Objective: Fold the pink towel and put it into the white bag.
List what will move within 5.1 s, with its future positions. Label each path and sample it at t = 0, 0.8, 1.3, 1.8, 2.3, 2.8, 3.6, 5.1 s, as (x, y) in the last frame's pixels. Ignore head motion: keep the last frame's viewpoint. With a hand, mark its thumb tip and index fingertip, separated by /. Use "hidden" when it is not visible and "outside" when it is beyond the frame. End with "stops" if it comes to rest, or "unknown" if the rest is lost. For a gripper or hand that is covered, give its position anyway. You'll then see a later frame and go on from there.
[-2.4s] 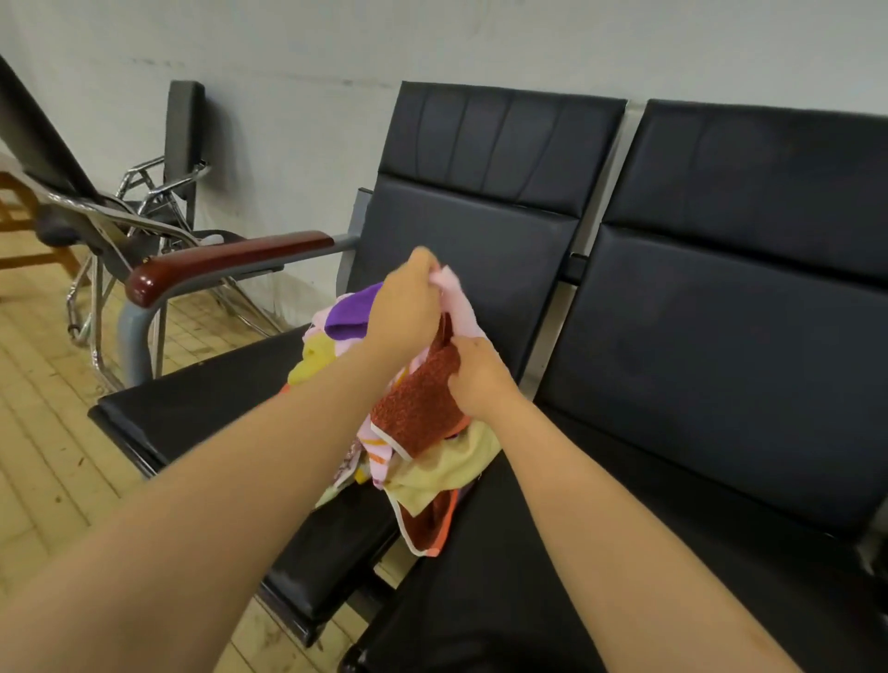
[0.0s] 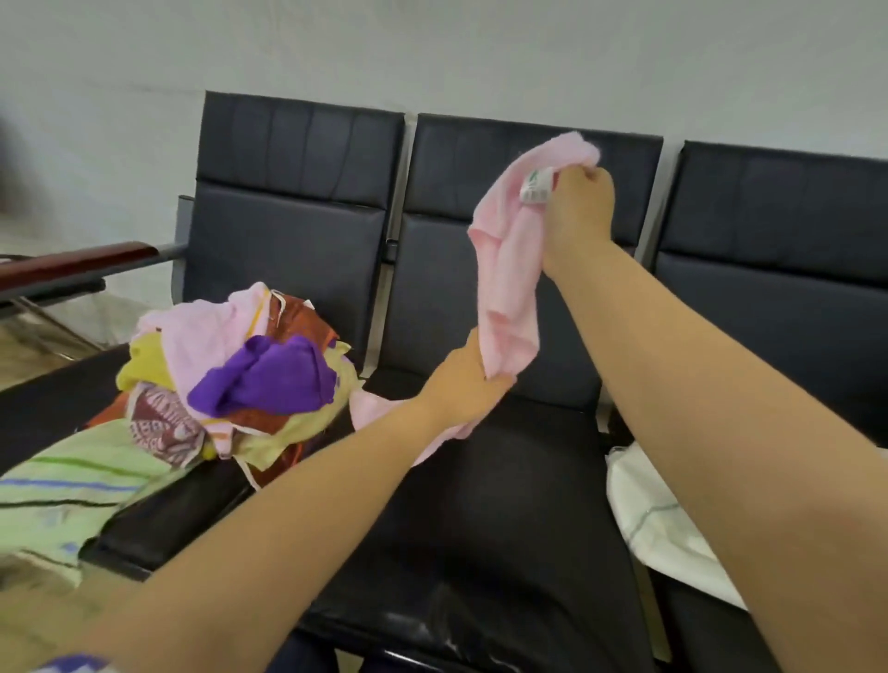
plain pink towel: (508, 271) (471, 408) (499, 363) (493, 397) (513, 388) (525, 389) (554, 363) (480, 387)
left hand: (517, 375)/(494, 347) (465, 318)/(485, 308) (415, 293)/(409, 287) (378, 220)/(381, 210) (381, 269)/(383, 230) (390, 249)/(401, 226) (392, 244)/(395, 233) (512, 222)/(516, 224)
right hand: (562, 175)/(559, 168) (542, 338)/(540, 343) (660, 222)/(665, 242) (676, 258)/(694, 241) (671, 298)/(661, 285) (685, 263)/(684, 232) (716, 231)/(717, 225) (524, 212)/(522, 243)

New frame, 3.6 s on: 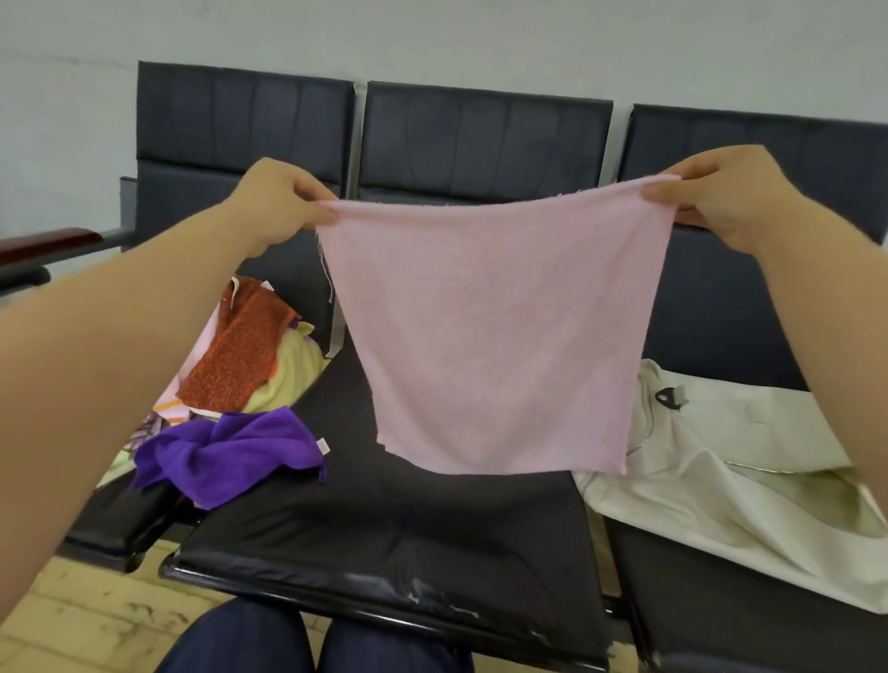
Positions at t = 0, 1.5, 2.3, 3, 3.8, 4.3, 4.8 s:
plain pink towel: (499, 326) (427, 352) (485, 369) (471, 354) (447, 391) (437, 465) (437, 479)
left hand: (332, 214)/(336, 203) (449, 186)/(454, 189) (409, 200)/(408, 208) (406, 195)/(404, 207) (394, 416)/(400, 403) (370, 538)/(382, 514) (381, 499)/(374, 508)
right hand: (646, 188)/(648, 183) (460, 176)/(457, 206) (545, 177)/(528, 185) (564, 216)/(571, 212) (508, 424)/(506, 420) (495, 550)/(480, 542) (490, 517)/(500, 501)

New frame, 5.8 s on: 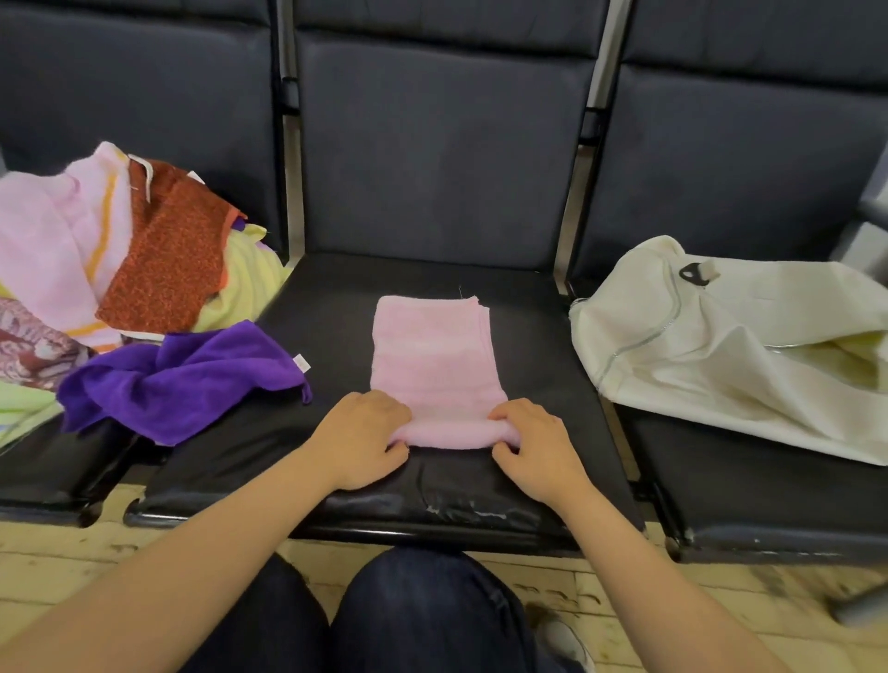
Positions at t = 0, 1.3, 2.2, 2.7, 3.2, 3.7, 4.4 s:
plain pink towel: (437, 375) (434, 370) (438, 376) (440, 379) (437, 401) (441, 402) (438, 411)
left hand: (410, 438)/(407, 425) (400, 434)/(396, 427) (380, 385)/(374, 391) (403, 429)/(399, 406) (384, 376)/(378, 374) (397, 400)/(393, 378) (387, 383)/(366, 390)
right hand: (493, 435)/(486, 415) (482, 439)/(489, 438) (496, 382)/(495, 380) (481, 440)/(476, 405) (481, 384)/(493, 381) (473, 392)/(486, 376) (480, 388)/(482, 375)

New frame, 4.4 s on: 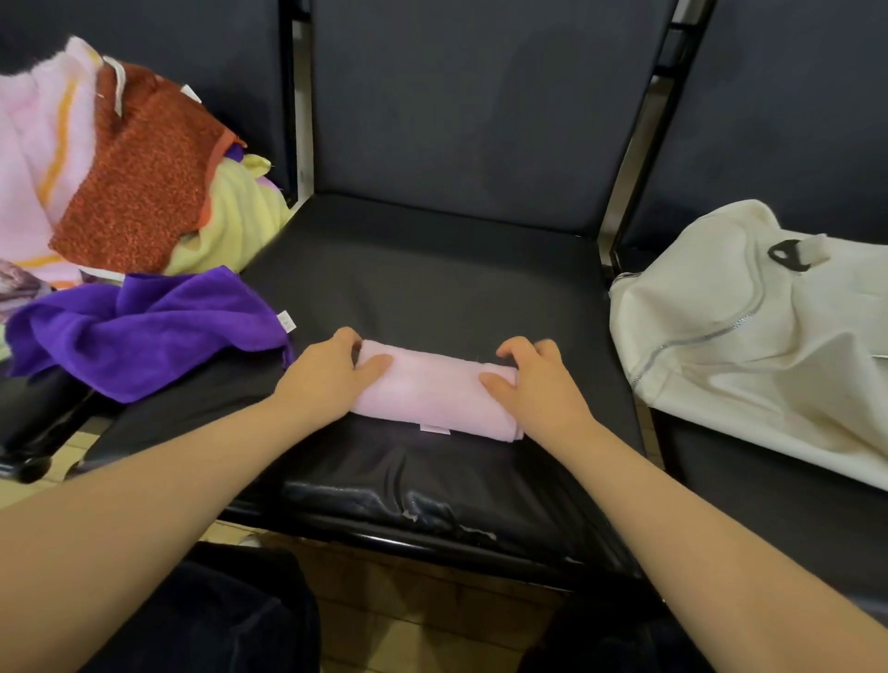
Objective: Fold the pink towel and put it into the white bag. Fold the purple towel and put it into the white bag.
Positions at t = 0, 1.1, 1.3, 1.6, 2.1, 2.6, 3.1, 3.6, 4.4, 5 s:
plain pink towel: (437, 391) (593, 311) (726, 249) outside (881, 314) (844, 306) (871, 336) (715, 328) hidden hidden
white zippered bag: (763, 333) (763, 333) (763, 333) (763, 333) outside outside outside outside outside (840, 314)
left hand: (382, 353)/(358, 359) (540, 321)/(604, 257) (676, 229)/(718, 161) (839, 209)/(836, 185) (783, 316)/(778, 304) (786, 284)/(769, 227) (821, 260)/(799, 204) (765, 308)/(801, 216) (756, 320)/(789, 241) (597, 218)/(582, 204)
right hand: (489, 371)/(494, 355) (601, 275)/(574, 287) (755, 203)/(711, 218) outside (879, 309)/outside (858, 337)/(809, 311) (839, 343)/(786, 342) (722, 278)/(708, 306) (687, 325)/(683, 283) (601, 202)/(610, 214)

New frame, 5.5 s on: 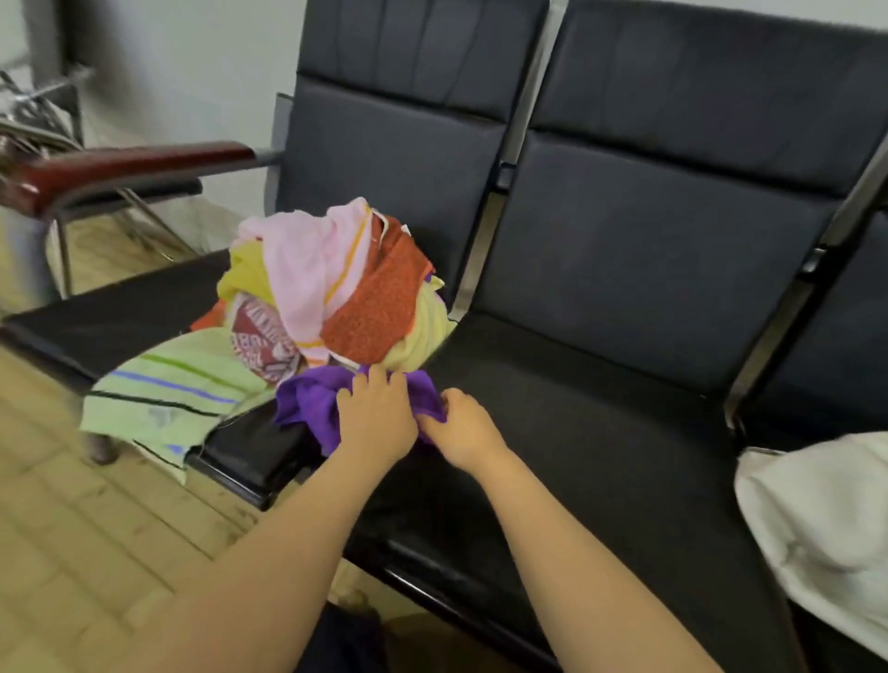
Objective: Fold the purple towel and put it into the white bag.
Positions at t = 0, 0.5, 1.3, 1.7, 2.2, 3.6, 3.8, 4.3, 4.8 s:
purple towel: (347, 402) (405, 391) (750, 531) (564, 482) (567, 488) (641, 478) (647, 481) (696, 493) (684, 516)
left hand: (406, 408)/(394, 378) (436, 376)/(432, 376) (539, 393)/(558, 388) (495, 443)/(483, 449) (473, 431)/(483, 437) (472, 371)/(485, 353) (465, 371)/(474, 357) (483, 338)/(496, 350) (622, 427)/(630, 424)
right hand: (415, 416)/(437, 411) (483, 369)/(475, 369) (812, 523)/(745, 459) (654, 490)/(661, 515) (643, 516)/(654, 509) (743, 486)/(732, 456) (753, 478)/(744, 459) (795, 422)/(777, 429) (638, 434)/(622, 447)

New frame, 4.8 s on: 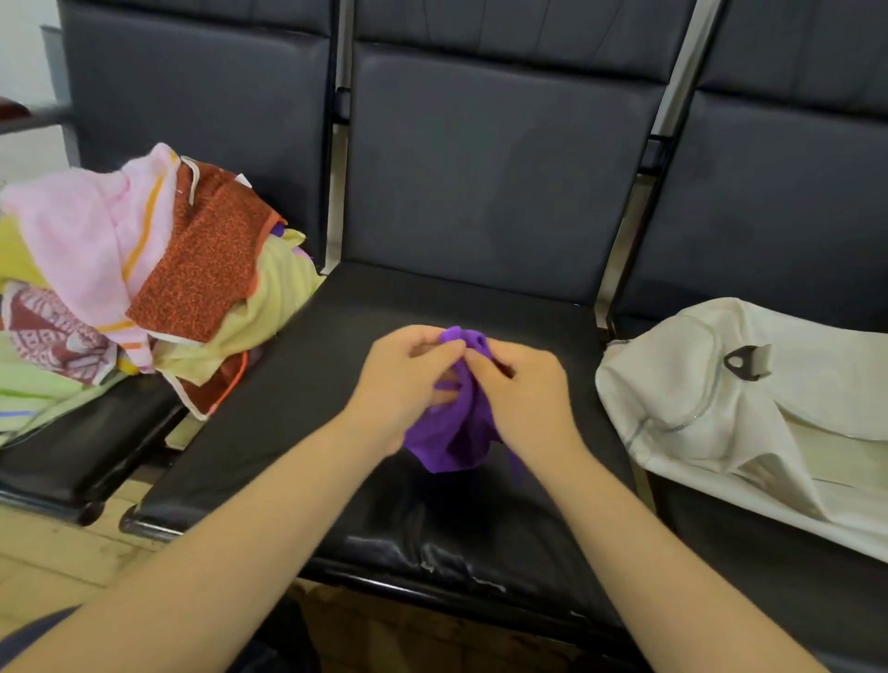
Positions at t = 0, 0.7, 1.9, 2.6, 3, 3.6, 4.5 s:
purple towel: (455, 413) (474, 374) (450, 424) (503, 399) (494, 402) (503, 245) (479, 430)
left hand: (455, 343)/(461, 338) (435, 328)/(426, 324) (406, 362)/(415, 358) (560, 436)/(521, 338) (447, 377)/(450, 376) (448, 144)/(460, 126) (411, 442)/(418, 446)
right hand: (469, 346)/(458, 363) (540, 294)/(525, 301) (494, 332)/(486, 297) (500, 310)/(514, 319) (527, 304)/(537, 312) (610, 180)/(616, 174) (542, 477)/(552, 476)

